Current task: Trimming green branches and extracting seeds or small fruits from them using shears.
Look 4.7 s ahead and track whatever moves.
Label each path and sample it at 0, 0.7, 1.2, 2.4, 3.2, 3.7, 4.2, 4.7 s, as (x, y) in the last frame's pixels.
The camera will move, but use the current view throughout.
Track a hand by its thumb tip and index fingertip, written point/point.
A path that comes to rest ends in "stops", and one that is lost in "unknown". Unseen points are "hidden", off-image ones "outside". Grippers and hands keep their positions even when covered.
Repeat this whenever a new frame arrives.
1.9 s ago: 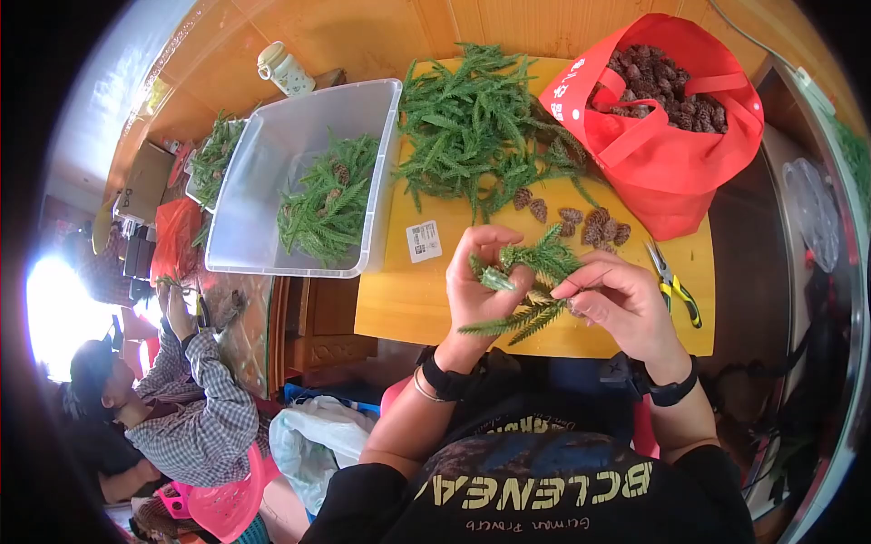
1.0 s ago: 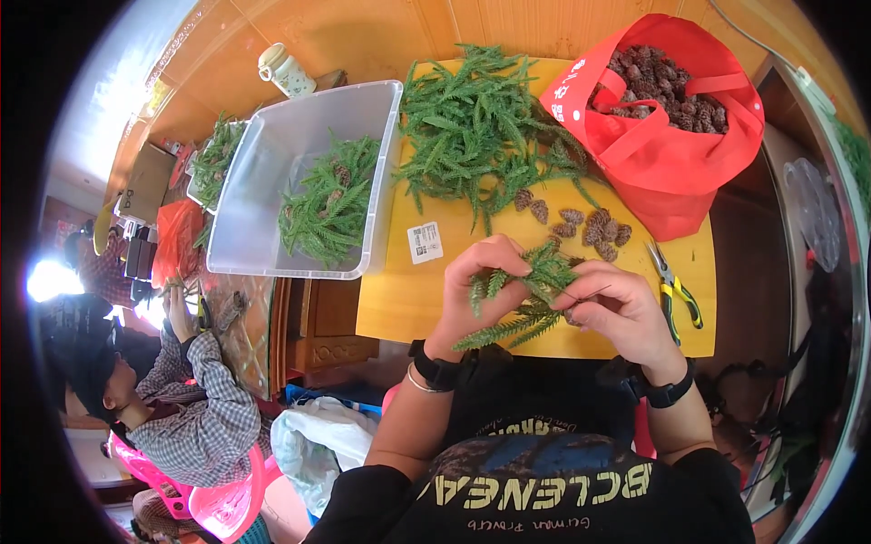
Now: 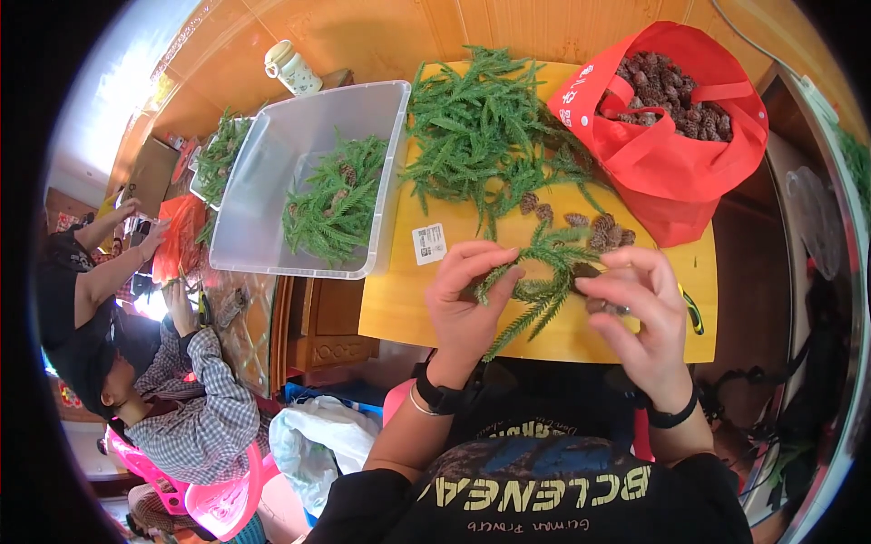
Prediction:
green pine sprig bundle with pine cone: (547, 275) (543, 278) (538, 271) (551, 274) (560, 321) (559, 324) (558, 325) (556, 314)
left hand: (506, 271)/(509, 252) (528, 286)/(522, 275) (520, 283)/(512, 267) (536, 296)/(524, 275) (552, 333)/(550, 318) (558, 336)/(558, 313) (562, 325)/(555, 305) (563, 315)/(554, 300)
right hand: (593, 316)/(587, 286) (556, 310)/(559, 281) (547, 293)/(557, 271) (553, 299)/(569, 285) (571, 338)/(562, 283) (577, 332)/(574, 305) (571, 307)/(578, 300) (577, 293)/(585, 288)

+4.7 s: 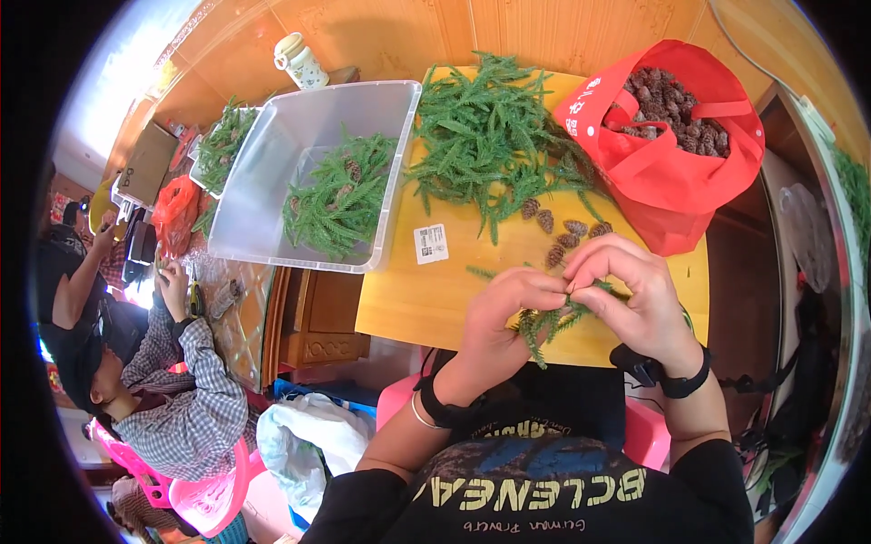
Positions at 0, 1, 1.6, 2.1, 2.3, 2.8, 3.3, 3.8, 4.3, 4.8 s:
green pine sprig bundle with pine cone: (558, 316) (576, 306) (564, 310) (566, 315) (570, 306) (555, 305) (549, 309) (539, 309) (536, 316) (536, 319)
yellow and black pliers: hidden hidden hidden hidden hidden (666, 301) (680, 316) (632, 300) (618, 297) (616, 302)
left hand: (564, 317)/(556, 302) (581, 297)/(574, 280) (561, 316)/(559, 296) (565, 311)/(564, 300) (563, 303)/(562, 294) (542, 294)/(527, 279) (534, 300)/(521, 281) (527, 296)/(513, 278) (527, 302)/(519, 281) (533, 303)/(524, 284)
right hand: (579, 296)/(587, 291) (594, 290)/(601, 276) (588, 302)/(584, 278) (586, 298)/(591, 279) (603, 289)/(600, 258) (665, 321)/(682, 287) (706, 321)/(677, 321) (653, 356)/(634, 325) (652, 327)/(653, 320) (648, 325)/(653, 320)

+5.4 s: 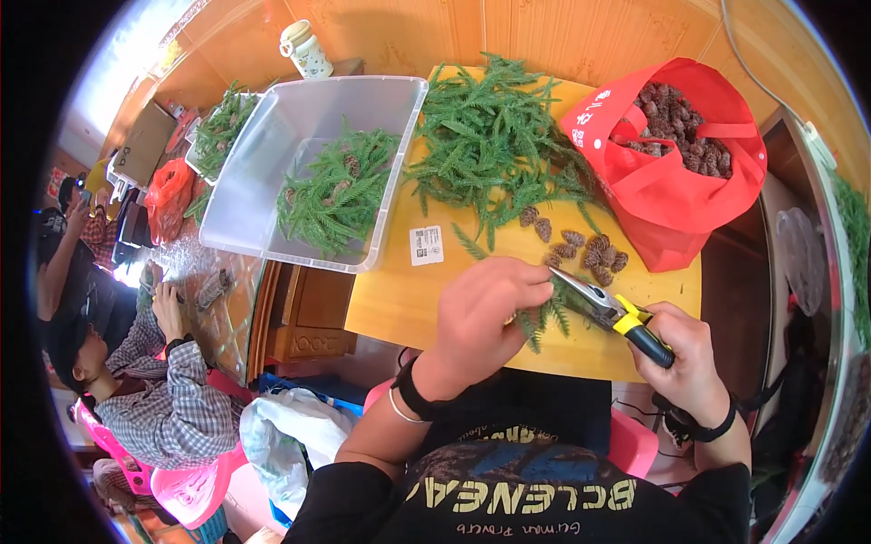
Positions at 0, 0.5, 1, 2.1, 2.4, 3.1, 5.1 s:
green pine sprig bundle with pine cone: (544, 310) (528, 297) (529, 336) (533, 339) (532, 347) (544, 321) (530, 348)
left hand: (535, 294)/(540, 290) (526, 289)/(515, 275) (524, 318)/(508, 295) (531, 319)/(521, 297) (534, 325)/(524, 304) (534, 302)/(540, 305) (530, 328)/(520, 304)
right hand: (633, 346)/(647, 342) (635, 378)/(653, 361) (639, 367)/(652, 357) (641, 350)/(661, 343) (637, 350)/(645, 345) (633, 352)/(644, 350) (625, 359)/(644, 351)

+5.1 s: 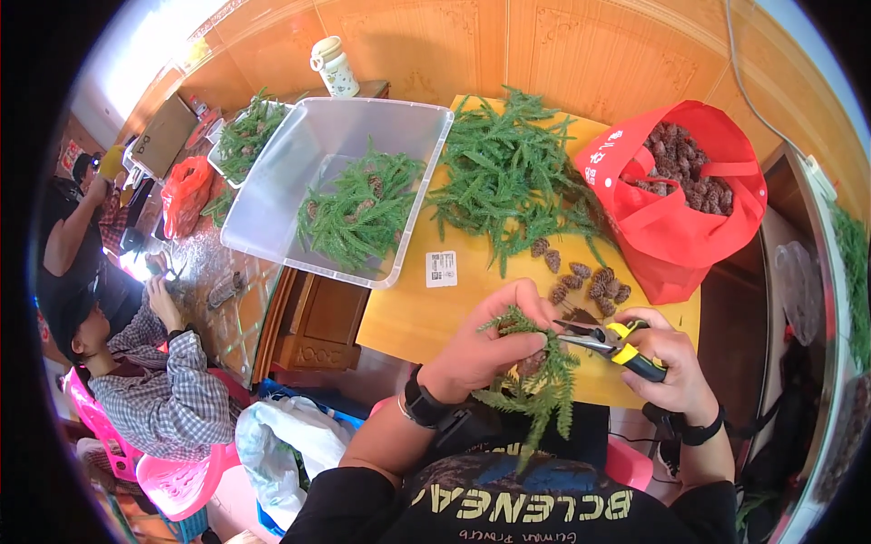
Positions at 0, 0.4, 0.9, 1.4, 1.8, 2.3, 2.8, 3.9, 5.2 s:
green pine sprig bundle with pine cone: (539, 362) (541, 363) (550, 333) (533, 351) (524, 362) (537, 338) (533, 355) stops
left hand: (540, 343)/(532, 321) (547, 343)/(533, 324) (548, 327)/(542, 301) (539, 327)/(536, 321) (540, 337)/(536, 338) (545, 329)/(537, 317) (542, 333)/(538, 328) stops
right hand: (624, 378)/(642, 370) (623, 366)/(641, 365) (624, 368)/(634, 361) (625, 375)/(642, 368) (623, 369)/(638, 365) (627, 362)/(635, 362) (622, 374)/(629, 369) (622, 373)/(635, 371) (608, 385)/(598, 369)

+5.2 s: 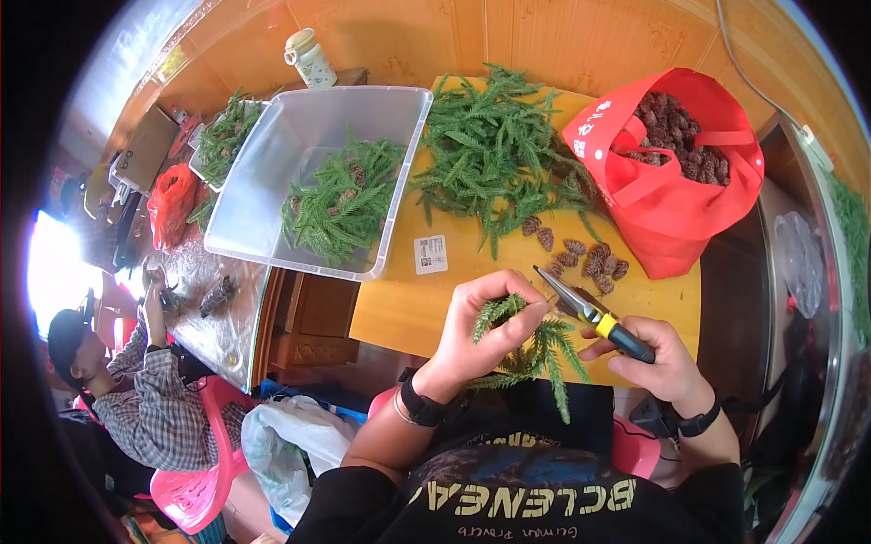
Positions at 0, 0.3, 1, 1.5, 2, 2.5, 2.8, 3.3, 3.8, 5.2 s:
green pine sprig bundle with pine cone: (533, 340) (545, 336) (544, 325) (543, 318) (542, 331) (534, 372) (530, 362) (520, 340) (522, 354) (513, 352)
yellow and black pliers: (599, 318) (592, 312) (594, 308) (608, 291) (619, 323) (619, 362) (614, 355) (620, 351) (627, 386) (619, 346)
right hand: (611, 366)/(599, 350) (603, 361)/(591, 342) (606, 355)/(596, 346) (617, 337)/(618, 325) (635, 366)/(635, 352) (631, 398)/(638, 391) (626, 389)/(644, 382) (636, 386)/(669, 371) (653, 429)/(666, 418) (626, 392)/(641, 360)

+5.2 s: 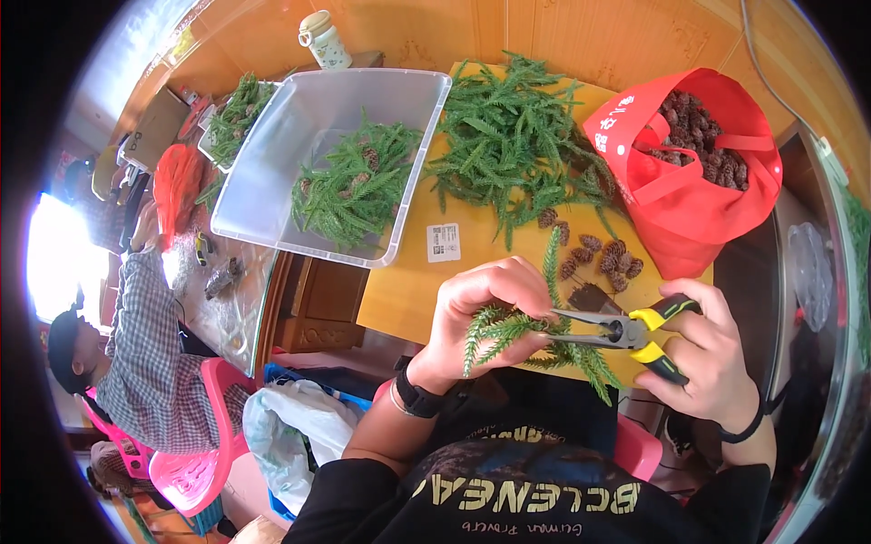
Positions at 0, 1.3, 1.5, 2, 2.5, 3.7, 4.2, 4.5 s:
green pine sprig bundle with pine cone: (533, 330) (537, 324) (538, 325) (544, 324) (537, 331) (533, 308) (537, 316) (549, 305)
yellow and black pliers: (634, 332) (636, 330) (636, 330) (649, 322) (653, 324) (653, 309) (653, 318) (669, 319)
left hand: (551, 344)/(538, 318) (557, 331)/(546, 320) (556, 330)/(545, 321) (564, 344)/(558, 318) (567, 350)/(562, 325) (562, 325)/(552, 306) (559, 335)/(550, 320) (551, 333)/(553, 318)
right hand: (641, 379)/(656, 347) (659, 356)/(689, 339) (661, 354)/(690, 340) (669, 334)/(681, 315) (674, 336)/(689, 316) (682, 315)/(696, 298) (675, 329)/(699, 318) (682, 328)/(705, 314)

